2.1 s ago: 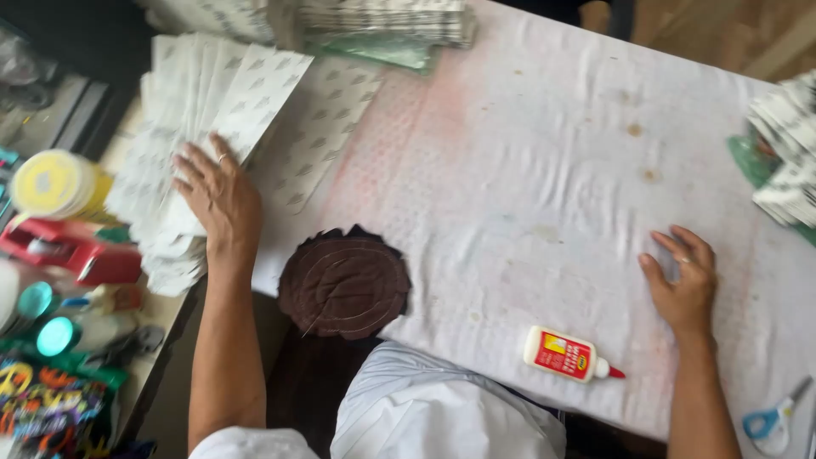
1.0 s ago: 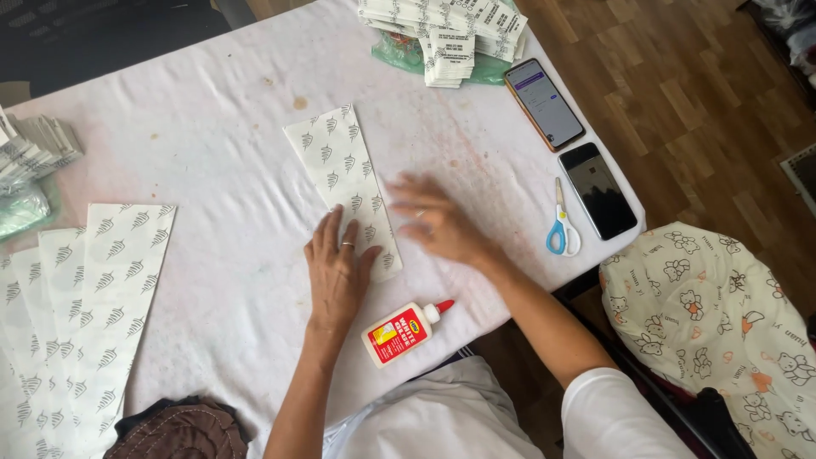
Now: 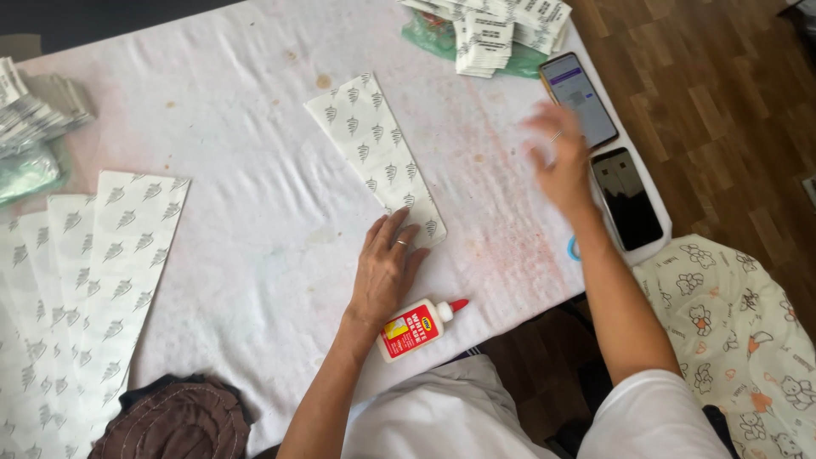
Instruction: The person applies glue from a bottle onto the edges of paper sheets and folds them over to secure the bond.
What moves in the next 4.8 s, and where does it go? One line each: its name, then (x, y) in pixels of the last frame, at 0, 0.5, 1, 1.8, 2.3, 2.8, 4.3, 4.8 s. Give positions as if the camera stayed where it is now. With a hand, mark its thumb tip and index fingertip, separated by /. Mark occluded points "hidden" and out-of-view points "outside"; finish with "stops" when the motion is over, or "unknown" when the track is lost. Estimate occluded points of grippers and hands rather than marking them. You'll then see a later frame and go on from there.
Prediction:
tapered printed paper sheet: (379, 156) (382, 159) (383, 157) (378, 157) (380, 153) (438, 151) stops
tapered printed paper sheet: (127, 274) (127, 274) (127, 274) (127, 274) (127, 274) (127, 274) (363, 184) (368, 181)
left hand: (423, 246)/(416, 229) (424, 251)/(418, 246) (424, 250)/(417, 248) (416, 245)/(410, 242) (412, 247)/(417, 238) (131, 287)/(110, 255) (394, 280)/(395, 265) (405, 274)/(402, 269)
right hand: (526, 140)/(522, 127) (438, 245)/(435, 238) (435, 247)/(434, 244) (433, 240)/(437, 238) (416, 238)/(408, 213) (589, 140)/(591, 123) (412, 274)/(406, 256) (415, 266)/(421, 263)

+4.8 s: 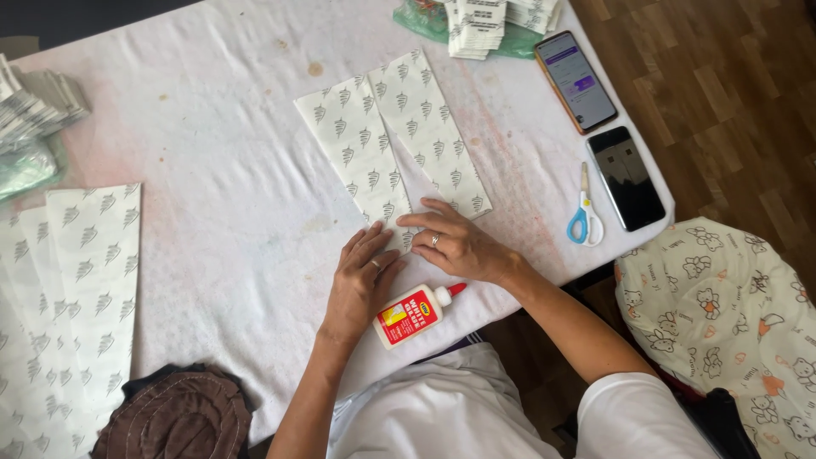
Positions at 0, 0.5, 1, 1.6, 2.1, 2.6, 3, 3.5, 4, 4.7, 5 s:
tapered printed paper sheet: (433, 134) (433, 134) (430, 132) (454, 129) stops
tapered printed paper sheet: (360, 163) (353, 162) (365, 160) (403, 146) stops
tapered printed paper sheet: (96, 287) (96, 287) (96, 287) (96, 287) (96, 287) (282, 175) (345, 167) (361, 160) (352, 161) stops
tapered printed paper sheet: hidden hidden hidden hidden hidden (252, 161) (306, 166) (276, 190) (262, 196) stops
tapered printed paper sheet: hidden hidden hidden hidden hidden (184, 238) (260, 230) (213, 229) (208, 239) stops
left hand: (401, 258)/(398, 253) (398, 250)/(394, 249) (396, 250)/(403, 219) (423, 240)/(431, 204) (82, 273)/(19, 267) (290, 221)/(228, 205) (345, 198)/(303, 191) (281, 217)/(279, 187) (390, 264)/(391, 249) (396, 260)/(390, 257) (393, 258)/(388, 258)
right hand: (411, 249)/(418, 246) (408, 246)/(413, 242) (465, 211)/(454, 189) (502, 185)/(496, 167) (632, 135)/(611, 113) (500, 162)/(480, 146) (382, 241)/(372, 220) (390, 230)/(390, 212) (410, 259)/(408, 248) (411, 254)/(415, 252) (409, 253)/(415, 252)

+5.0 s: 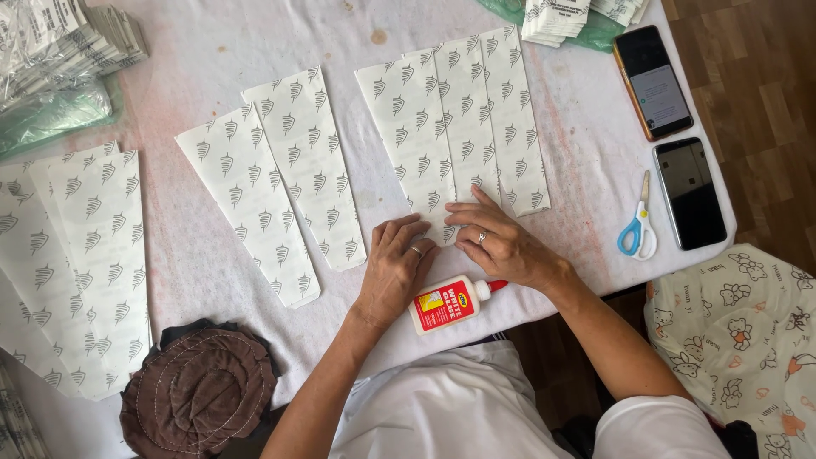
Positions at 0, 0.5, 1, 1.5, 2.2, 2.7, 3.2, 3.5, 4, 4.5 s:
tapered printed paper sheet: (412, 144) (411, 143) (417, 141) (418, 145) (429, 145) stops
tapered printed paper sheet: (310, 166) (310, 166) (310, 166) (310, 166) (332, 155) (375, 150) (371, 153) stops
left hand: (437, 246)/(432, 246) (433, 242)/(428, 242) (435, 240)/(446, 212) (442, 241)/(448, 211) (351, 225)/(354, 192) (379, 223)/(376, 204) (401, 261)/(397, 238) (402, 263)/(397, 250) (401, 252)/(395, 254) (390, 259)/(392, 247)
right hand: (455, 243)/(461, 242) (454, 238)/(459, 239) (487, 218)/(479, 205) (518, 206)/(513, 183) (612, 150)/(620, 131) (618, 105)/(635, 81) (433, 245)/(424, 231) (420, 265)/(418, 250) (415, 255)/(422, 253) (420, 253)/(417, 247)

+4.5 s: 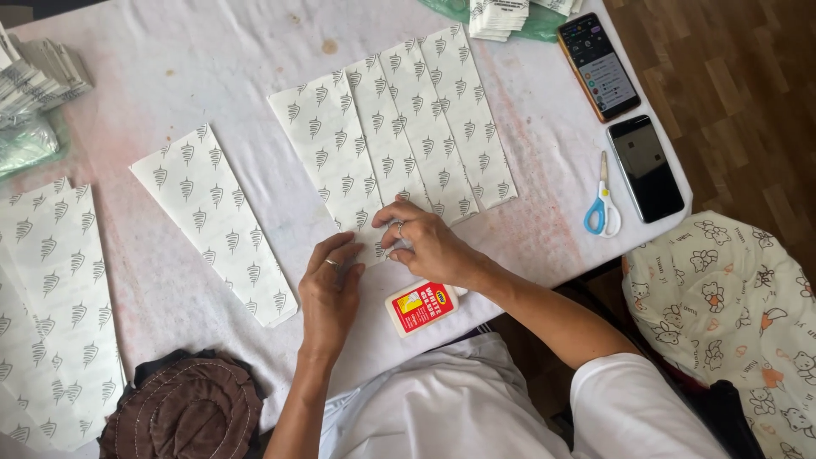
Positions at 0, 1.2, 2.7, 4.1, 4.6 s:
tapered printed paper sheet: (217, 221) (217, 221) (278, 191) stops
left hand: (360, 263)/(360, 251) (238, 263)/(222, 245) (320, 297)/(311, 286) (315, 289)/(312, 286) (310, 293)/(313, 270)
right hand: (391, 255)/(387, 249) (572, 93)/(603, 62) (335, 291)/(331, 281) (332, 280)/(338, 279) (351, 268)/(335, 271)

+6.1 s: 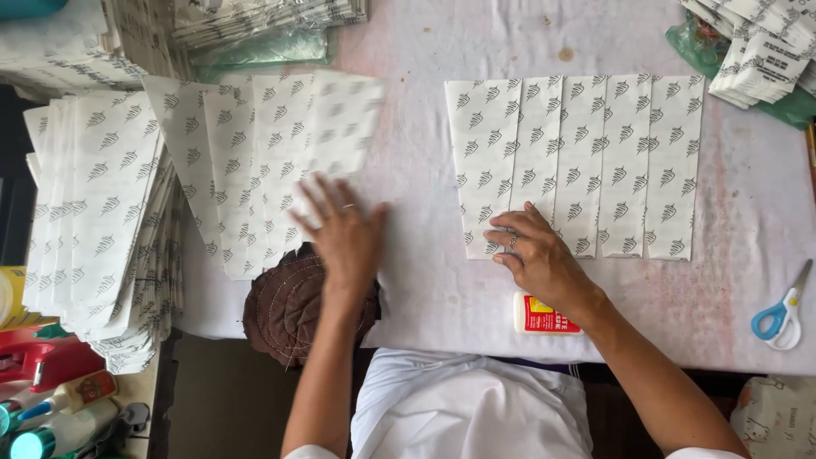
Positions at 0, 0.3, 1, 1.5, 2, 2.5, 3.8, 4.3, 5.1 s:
tapered printed paper sheet: (338, 147) (440, 145) (436, 163) (435, 161) (435, 164) (438, 163) (443, 167) stops
tapered printed paper sheet: hidden (280, 161) (280, 161) (280, 161) (280, 161) (348, 145) (382, 165) stops
tapered printed paper sheet: hidden hidden hidden hidden hidden (278, 171) (278, 171) (278, 171) (327, 150)
left hand: (386, 207)/(340, 182) (421, 214)/(438, 185) (426, 262)/(426, 247) (426, 259)/(427, 251) (420, 253)/(426, 245) (390, 209)/(372, 184) (384, 253)/(384, 248) (343, 268)/(351, 241) (350, 211)/(352, 195)
right hand: (496, 257)/(488, 238) (497, 257)/(489, 236) (452, 272)/(446, 252) (439, 262)/(443, 258) (448, 256)/(444, 249) (453, 261)/(436, 243) (397, 257)/(402, 256) (402, 257)/(394, 246) (399, 258)/(391, 245)

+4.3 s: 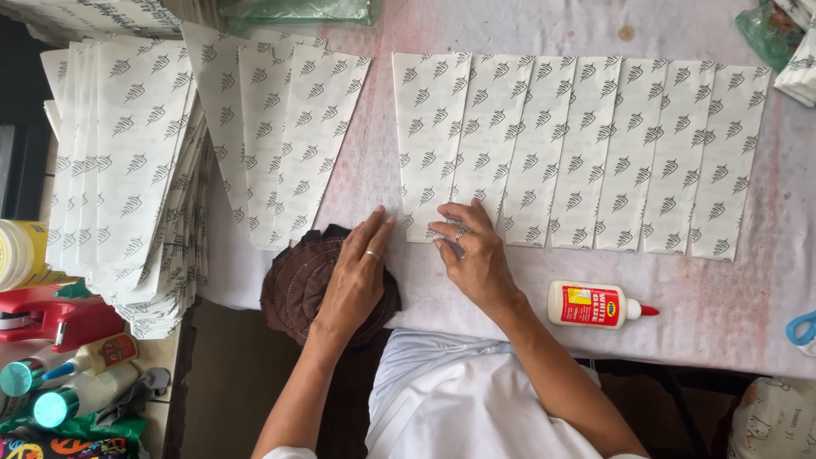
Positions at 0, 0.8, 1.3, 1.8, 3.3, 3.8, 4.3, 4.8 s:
tapered printed paper sheet: (315, 143) (369, 122) (379, 142) stops
tapered printed paper sheet: hidden (280, 142) (280, 142) (280, 142) (326, 126) (320, 137) stops
left hand: (381, 248)/(393, 221) (387, 189)/(389, 172) (379, 217)/(378, 203) (369, 243)/(369, 228) (373, 190)/(357, 166) (331, 230)/(326, 195) (318, 239)/(318, 222) (317, 233)/(319, 228)
right hand: (439, 240)/(432, 228) (437, 240)/(429, 227) (434, 239)/(428, 224) (385, 244)/(387, 242) (387, 238)/(377, 222) (371, 226)/(356, 216) (345, 237)/(336, 229) (334, 238)/(336, 234)

